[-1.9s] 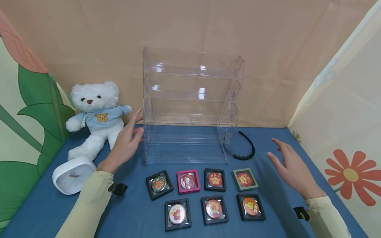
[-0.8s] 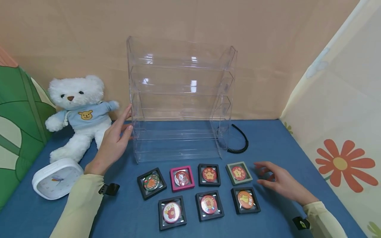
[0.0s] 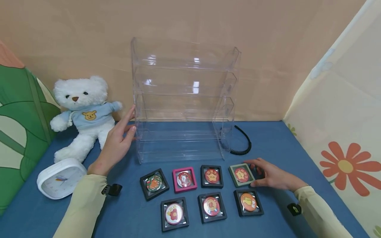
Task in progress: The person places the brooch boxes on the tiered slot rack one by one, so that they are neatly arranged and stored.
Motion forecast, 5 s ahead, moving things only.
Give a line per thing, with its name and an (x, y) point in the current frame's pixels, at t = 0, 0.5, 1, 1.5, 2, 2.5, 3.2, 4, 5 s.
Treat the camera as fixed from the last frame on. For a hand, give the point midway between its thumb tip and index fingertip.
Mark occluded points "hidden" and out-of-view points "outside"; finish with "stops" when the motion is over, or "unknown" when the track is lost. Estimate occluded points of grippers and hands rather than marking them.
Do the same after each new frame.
green brooch box with red badge: (242, 175) (246, 173) (248, 174) (251, 172) (243, 167) (219, 156) (199, 141) (182, 128) (171, 115)
right hand: (243, 173) (249, 172) (252, 173) (257, 170) (250, 167) (227, 156) (207, 141) (190, 127) (178, 114)

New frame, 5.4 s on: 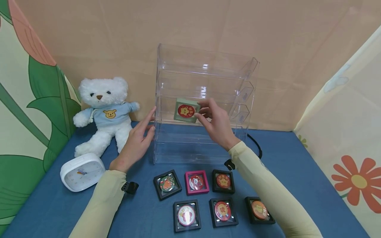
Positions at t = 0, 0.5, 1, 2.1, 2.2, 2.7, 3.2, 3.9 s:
green brooch box with red badge: (187, 110) (185, 104) (178, 103) (170, 108) stops
right hand: (194, 110) (191, 103) (184, 102) (175, 107) (175, 107) (183, 106) (194, 118) (210, 143)

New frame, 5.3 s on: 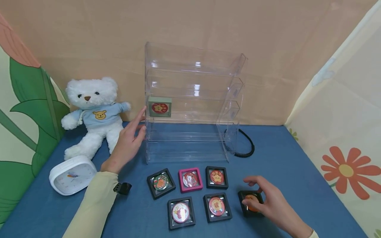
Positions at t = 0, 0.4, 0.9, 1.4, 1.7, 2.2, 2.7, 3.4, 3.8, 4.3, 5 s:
black brooch box with orange badge: (251, 203) (251, 203) (251, 203) (251, 203) (253, 203) (255, 204) (258, 208) (258, 206) (254, 199) (243, 189) (229, 174)
right hand: (239, 189) (248, 194) (256, 200) (255, 200) (254, 200) (257, 202) (263, 204) (265, 199) (262, 194) (251, 185) (239, 171)

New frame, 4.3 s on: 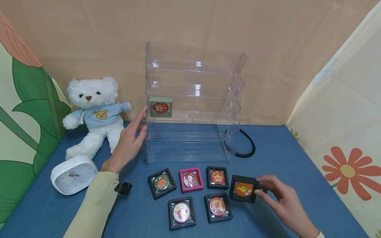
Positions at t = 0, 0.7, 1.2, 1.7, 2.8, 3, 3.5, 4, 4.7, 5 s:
black brooch box with orange badge: (244, 189) (231, 174) (222, 160) (216, 151) (204, 135) (201, 132) (195, 123) (190, 115) (187, 105) (186, 102)
right hand: (252, 185) (240, 171) (232, 157) (226, 148) (213, 132) (210, 129) (203, 120) (198, 111) (196, 102) (194, 100)

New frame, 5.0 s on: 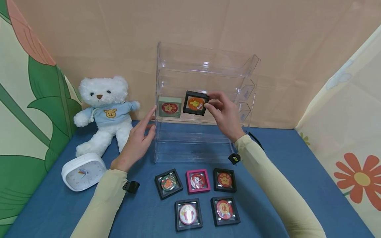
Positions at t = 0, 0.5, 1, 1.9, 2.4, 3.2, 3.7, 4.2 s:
right hand: (204, 100) (200, 101) (199, 105) (201, 105) (208, 108) (214, 124) (219, 142) (227, 157)

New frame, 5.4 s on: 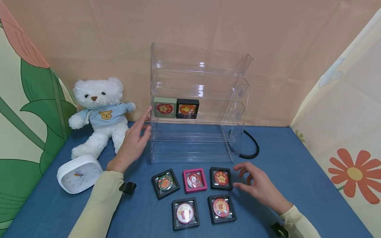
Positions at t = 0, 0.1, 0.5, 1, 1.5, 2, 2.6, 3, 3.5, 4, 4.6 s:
black brooch box with red paw badge: (221, 178) (221, 178) (221, 178) (221, 178) (222, 179) (223, 180) (224, 180) (226, 177) (225, 173) (224, 164) (222, 154)
right hand: (231, 177) (230, 177) (228, 178) (226, 177) (227, 178) (229, 180) (230, 176) (232, 173) (233, 169) (232, 162) (231, 152)

